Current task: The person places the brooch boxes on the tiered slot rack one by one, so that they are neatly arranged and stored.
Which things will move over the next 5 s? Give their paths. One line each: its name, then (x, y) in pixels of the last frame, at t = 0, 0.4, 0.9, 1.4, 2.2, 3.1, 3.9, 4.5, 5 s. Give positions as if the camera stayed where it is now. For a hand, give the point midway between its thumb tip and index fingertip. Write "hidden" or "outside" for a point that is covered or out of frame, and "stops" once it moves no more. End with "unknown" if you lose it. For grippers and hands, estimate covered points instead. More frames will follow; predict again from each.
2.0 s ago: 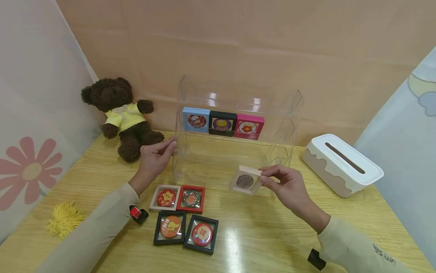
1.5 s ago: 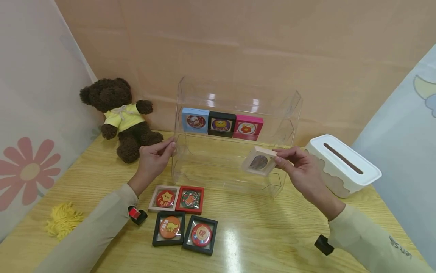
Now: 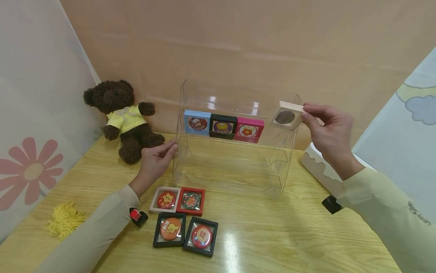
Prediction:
beige brooch box with a dark badge: (286, 116) (282, 121) (279, 127) (274, 132) stops
right hand: (308, 111) (302, 116) (299, 120) (293, 125) (291, 127) (268, 162) (223, 210) (211, 236) (211, 238)

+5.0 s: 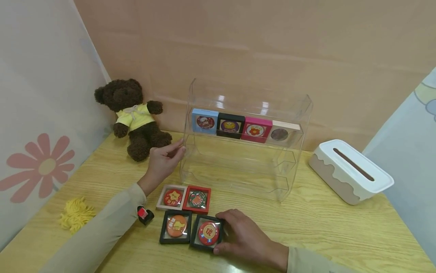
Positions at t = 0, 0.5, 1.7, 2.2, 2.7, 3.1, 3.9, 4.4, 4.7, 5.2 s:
black brooch box with a red badge: (208, 234) (210, 237) (235, 213) (237, 197) (236, 183) (236, 171) (225, 151) (217, 146) (213, 144) (208, 148)
right hand: (217, 237) (220, 237) (246, 209) (250, 194) (251, 181) (252, 170) (243, 151) (232, 146) (227, 143) (220, 145)

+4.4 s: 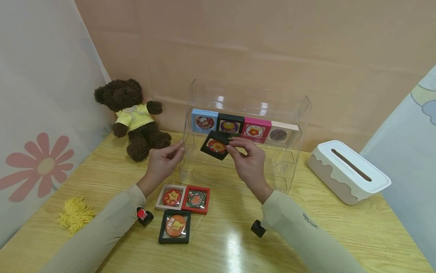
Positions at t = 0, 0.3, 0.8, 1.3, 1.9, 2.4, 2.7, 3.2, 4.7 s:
black brooch box with a red badge: (217, 146) (212, 144) (208, 148) (204, 149) (200, 149) stops
right hand: (231, 146) (227, 143) (220, 145) (214, 145) (211, 146) (219, 159) (215, 176) (209, 199) (209, 201)

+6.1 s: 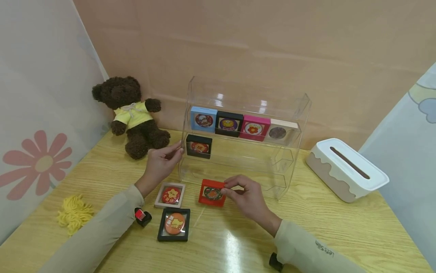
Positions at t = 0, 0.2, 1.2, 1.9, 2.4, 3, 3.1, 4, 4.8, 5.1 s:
red brooch box with a green badge: (213, 193) (216, 187) (225, 165) (229, 149) (230, 145) (225, 147) (225, 148) stops
right hand: (227, 192) (230, 187) (242, 164) (246, 146) (245, 142) (239, 145) (239, 146) (235, 147) (230, 165) (212, 190)

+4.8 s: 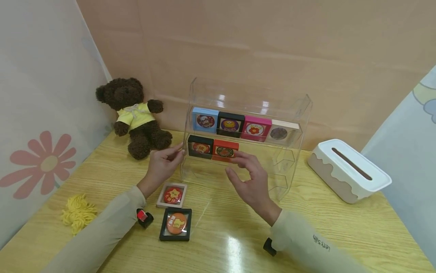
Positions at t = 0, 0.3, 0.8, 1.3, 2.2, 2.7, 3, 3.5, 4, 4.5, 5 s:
black brooch box with an orange badge: (176, 224) (176, 224) (176, 224) (176, 224) (185, 230) (198, 229) (207, 226) (220, 220) (231, 213) (239, 199) (246, 185)
right hand: (231, 166) (213, 190) (194, 218) (189, 224) (196, 231) (212, 228) (221, 224) (235, 217) (246, 210) (256, 197) (264, 184)

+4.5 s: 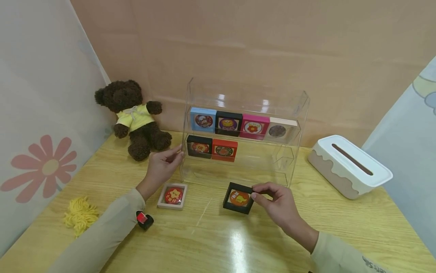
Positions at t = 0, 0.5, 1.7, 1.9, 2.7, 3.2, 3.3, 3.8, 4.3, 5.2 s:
black brooch box with an orange badge: (239, 198) (245, 183) (257, 156) (257, 154) (252, 148) (251, 154) stops
right hand: (256, 195) (263, 182) (277, 154) (277, 151) (272, 145) (268, 150) (268, 151) (266, 151) (265, 152) (232, 168)

